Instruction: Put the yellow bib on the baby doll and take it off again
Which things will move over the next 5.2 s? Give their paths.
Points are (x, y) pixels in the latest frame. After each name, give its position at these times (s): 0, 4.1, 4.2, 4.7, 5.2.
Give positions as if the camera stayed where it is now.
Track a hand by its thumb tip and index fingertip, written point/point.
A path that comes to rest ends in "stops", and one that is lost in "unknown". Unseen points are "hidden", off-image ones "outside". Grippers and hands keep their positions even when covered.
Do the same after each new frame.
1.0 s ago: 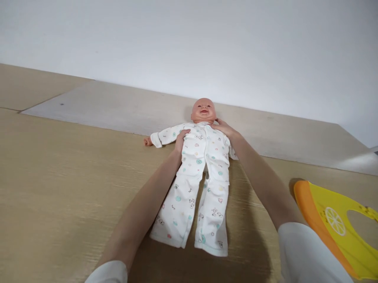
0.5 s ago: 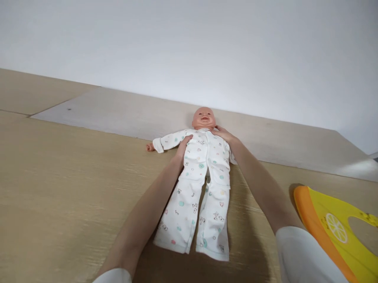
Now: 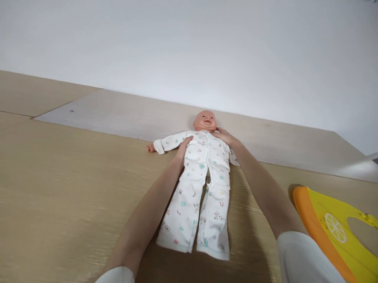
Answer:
baby doll in white pajamas: (205, 164) (202, 183) stops
yellow bib with orange pocket: (335, 230) hidden (339, 234) (339, 182) (237, 147)
left hand: (195, 137)/(199, 141) (185, 161)/(186, 157) (185, 161)/(187, 158) (184, 160)/(186, 158) (178, 155)/(180, 154)

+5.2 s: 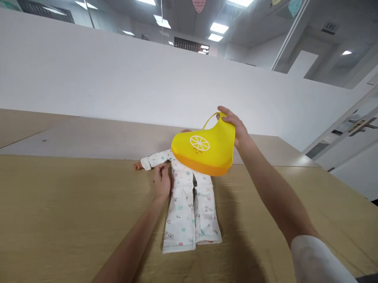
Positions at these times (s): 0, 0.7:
yellow bib with orange pocket: (205, 147) (194, 155)
left hand: (166, 167)/(168, 166) (182, 144)/(185, 141)
right hand: (222, 120)/(217, 109) (213, 135)/(210, 124)

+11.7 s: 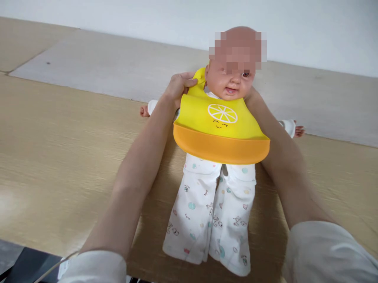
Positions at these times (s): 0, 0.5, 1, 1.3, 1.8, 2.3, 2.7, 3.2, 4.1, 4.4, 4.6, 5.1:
baby doll in white pajamas: (219, 167) (218, 168) (222, 165) (225, 166) (224, 159) (222, 152) (218, 151) (219, 151) (219, 151) (219, 151) (218, 150) (223, 155)
yellow bib with orange pocket: (221, 126) (220, 126) (219, 124) (216, 124) (216, 120) (218, 115) (219, 112) stops
left hand: (199, 82)/(207, 77) (198, 67)/(203, 64) (204, 72)/(212, 66) (202, 70)/(205, 63) (203, 72)/(208, 66) (194, 62)/(204, 71) (189, 59)/(203, 79) (195, 73)/(196, 77) (188, 129)/(182, 109) (179, 133)/(174, 119) (180, 132)/(176, 123) (178, 137)/(180, 129)

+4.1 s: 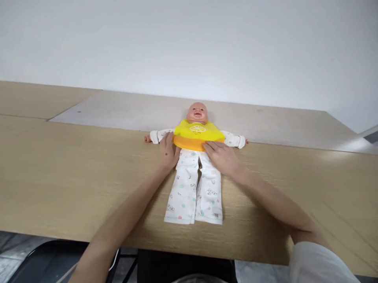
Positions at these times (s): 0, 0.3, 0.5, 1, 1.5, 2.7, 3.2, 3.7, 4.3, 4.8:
left hand: (178, 145)/(174, 134) (173, 149)/(169, 141) (174, 149)/(170, 143) (172, 153)/(173, 147) (174, 150)/(176, 150) (178, 147)/(178, 142) (175, 149)/(173, 137) (175, 182)/(170, 169) (177, 219)/(173, 209) (171, 215)/(169, 221)
right hand: (207, 153)/(203, 147) (197, 217)/(203, 215) (207, 221)/(215, 222) (179, 221)/(167, 210) (176, 238)/(171, 228) (219, 148)/(213, 140) (222, 149)/(221, 135) (231, 189)/(235, 185) (230, 220)/(232, 218) (237, 220)/(238, 223)

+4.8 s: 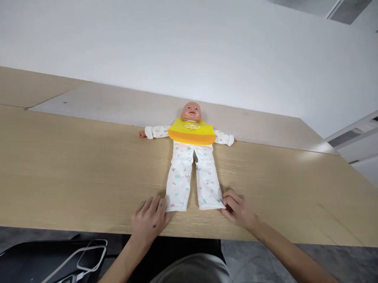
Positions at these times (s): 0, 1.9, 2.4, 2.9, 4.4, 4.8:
left hand: (165, 202)/(163, 208) (148, 134)/(149, 136) (143, 133)/(145, 136) (145, 137)/(146, 137) (157, 148)/(157, 147) (176, 164)/(168, 166)
right hand: (225, 205)/(225, 207) (232, 139)/(232, 142) (233, 141)/(233, 143) (232, 142)/(232, 144) (229, 148)/(229, 149) (214, 165)/(214, 161)

